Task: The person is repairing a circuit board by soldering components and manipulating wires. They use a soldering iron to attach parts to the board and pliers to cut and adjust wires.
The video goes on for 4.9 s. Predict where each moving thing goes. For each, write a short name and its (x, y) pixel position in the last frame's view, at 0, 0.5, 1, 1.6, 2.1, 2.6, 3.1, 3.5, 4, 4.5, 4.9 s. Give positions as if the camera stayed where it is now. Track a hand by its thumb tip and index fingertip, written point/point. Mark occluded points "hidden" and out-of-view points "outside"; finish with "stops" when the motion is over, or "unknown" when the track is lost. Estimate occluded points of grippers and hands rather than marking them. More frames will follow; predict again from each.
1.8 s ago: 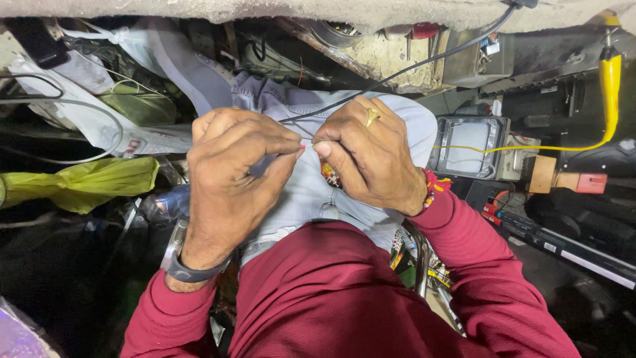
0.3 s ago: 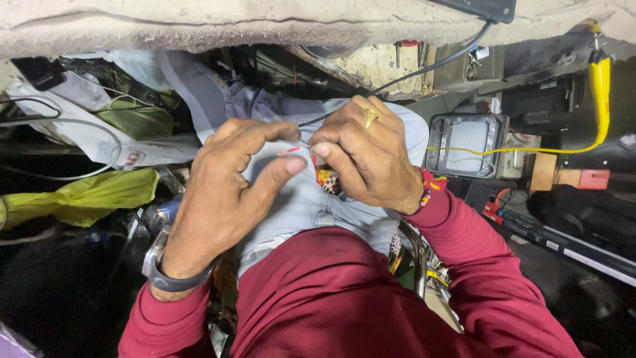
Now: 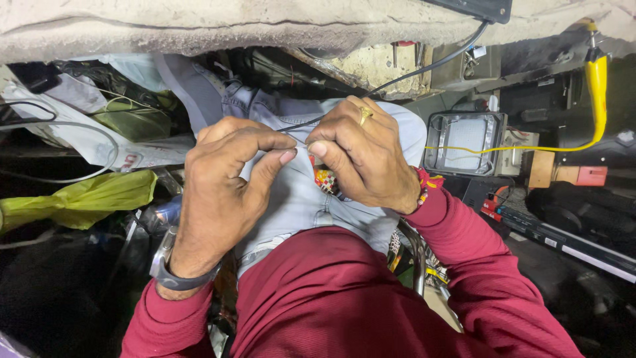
thin wire with stripped end: (301, 146) (304, 145) (302, 146) (326, 142) (335, 140) (325, 143) (322, 138) (324, 138) (355, 135) (364, 126) (389, 138)
left hand: (285, 154)/(286, 145) (292, 152)/(289, 145) (290, 150)/(285, 144) (312, 152)/(320, 133) (335, 156)/(343, 122) (322, 149)/(331, 132) (311, 149)/(308, 139) (322, 156)/(317, 126) (335, 139)/(347, 125) (358, 140)/(355, 131) (380, 145)/(382, 136)
right hand: (312, 145)/(319, 139) (315, 139)/(321, 138) (327, 147)/(328, 125) (338, 142)/(337, 135) (347, 135)/(341, 141) (338, 139)/(331, 144) (340, 136)/(335, 141) (343, 143)/(350, 136) (371, 136)/(378, 127) (404, 126)/(409, 119) (399, 136)/(403, 127)

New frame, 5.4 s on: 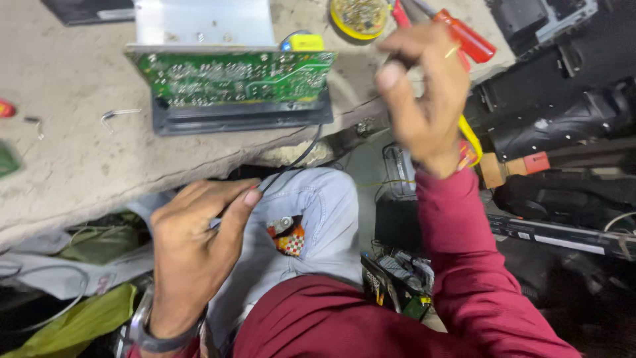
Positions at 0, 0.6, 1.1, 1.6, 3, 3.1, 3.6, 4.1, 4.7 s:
green circuit board with black panel: (237, 78) (237, 78) (237, 78) (237, 78) (232, 42) (232, 29) outside stops
yellow soldering iron: (466, 129) (466, 129) (466, 129) (466, 129) (466, 129) (466, 129) (466, 129) (452, 112) (522, 171)
round yellow flux tin: (359, 16) (390, 52) (360, 134) (353, 144) (370, 38) stops
thin wire with stripped end: (260, 187) (248, 159) (329, 144) (325, 147) hidden hidden hidden hidden hidden
left hand: (249, 194)/(247, 183) (247, 169)/(239, 154) (328, 156)/(316, 162) (324, 153)/(310, 160) (277, 79)/(256, 88) (277, 62)/(258, 69) (272, 11)/(255, 31) outside/(255, 17) outside/(253, 18)
right hand: (386, 75)/(390, 50) (357, 95)/(439, 9) (334, 162)/(393, 100) (332, 170)/(379, 117) (326, 56)/(322, 62) (325, 49)/(322, 62) (396, 118)/(392, 114) (487, 129)/(456, 127) (559, 190)/(537, 180)

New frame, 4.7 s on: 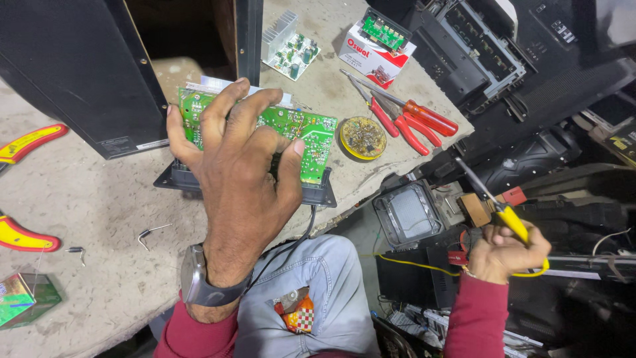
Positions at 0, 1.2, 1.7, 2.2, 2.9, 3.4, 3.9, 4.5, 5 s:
yellow soldering iron: (508, 216) (418, 184) (410, 190) (409, 190) (426, 192) (419, 190) (412, 189) (410, 191) (406, 194)
right hand: (543, 228)/(522, 221) (441, 197)/(436, 192) (427, 203)/(429, 192) (427, 205)/(429, 191) (448, 210)/(447, 195) (438, 207)/(442, 189) (428, 203)/(432, 187) (423, 205)/(435, 189) (413, 209)/(435, 192)

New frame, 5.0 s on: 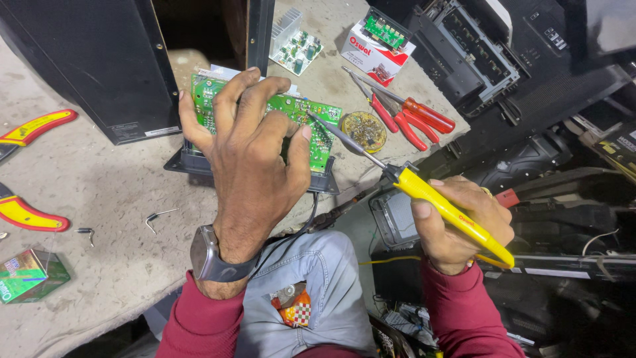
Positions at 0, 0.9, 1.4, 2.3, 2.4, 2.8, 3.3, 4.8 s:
green circuit board with black panel: (263, 125) (265, 122) (264, 123) (256, 125) (257, 132) (277, 131) (243, 118) (245, 105)
yellow soldering iron: (412, 184) (419, 186) (419, 185) (468, 196) (508, 206) (494, 189) (419, 156) (419, 156)
left hand: (306, 130)/(294, 142) (303, 124)/(293, 136) (302, 126)/(293, 137) (290, 127)/(283, 132) (290, 129)/(280, 135) (270, 135)/(264, 140) (270, 123)/(261, 125) (278, 125)/(270, 124)
right hand: (419, 199)/(441, 183) (427, 200)/(450, 185) (426, 202)/(448, 185) (485, 216)/(494, 200) (529, 221)/(527, 208) (515, 190)/(510, 192) (394, 166)/(386, 172) (218, 221)/(203, 162)

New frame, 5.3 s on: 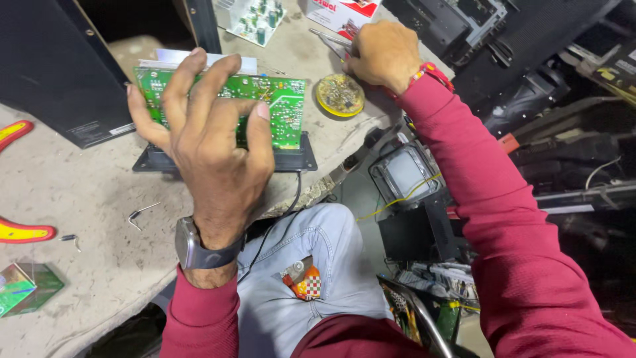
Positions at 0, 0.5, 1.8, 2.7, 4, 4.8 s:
yellow soldering iron: (409, 130) (409, 130) (409, 130) (409, 130) (409, 130) (486, 180)
slim red-handled tweezers: (343, 54) (363, 71) (317, 93) (369, 70) (340, 62) (340, 62)
left hand: (256, 113)/(254, 121) (263, 108)/(256, 118) (256, 111)/(249, 121) (262, 116)/(251, 129) (270, 106)/(251, 124) (267, 107)/(252, 127)
right hand: (346, 59)/(359, 52) (383, 77)/(373, 64) (324, 99)/(328, 87) (368, 73)/(365, 74) (453, 151)/(424, 154) (526, 190)/(488, 188)

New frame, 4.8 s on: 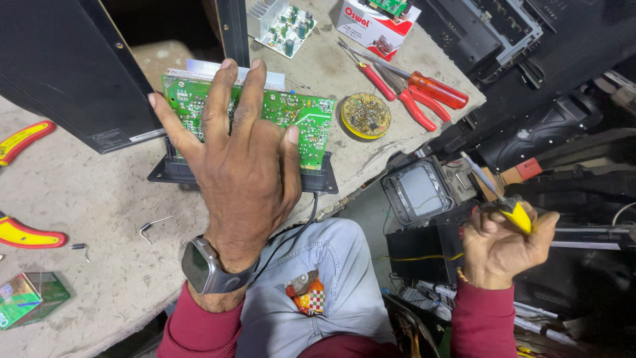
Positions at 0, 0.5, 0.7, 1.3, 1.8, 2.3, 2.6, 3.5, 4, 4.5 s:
yellow soldering iron: (516, 214) (415, 189) (409, 185) (407, 186) (407, 181) (425, 183) (425, 186) (417, 185) (409, 184) (400, 187)
right hand: (552, 220)/(511, 215) (424, 208)/(427, 182) (418, 202)/(423, 176) (410, 202)/(420, 178) (412, 197)/(420, 172) (435, 202)/(437, 176) (435, 206)/(440, 176) (425, 203)/(430, 175) (413, 201)/(420, 175) (400, 202)/(413, 179)

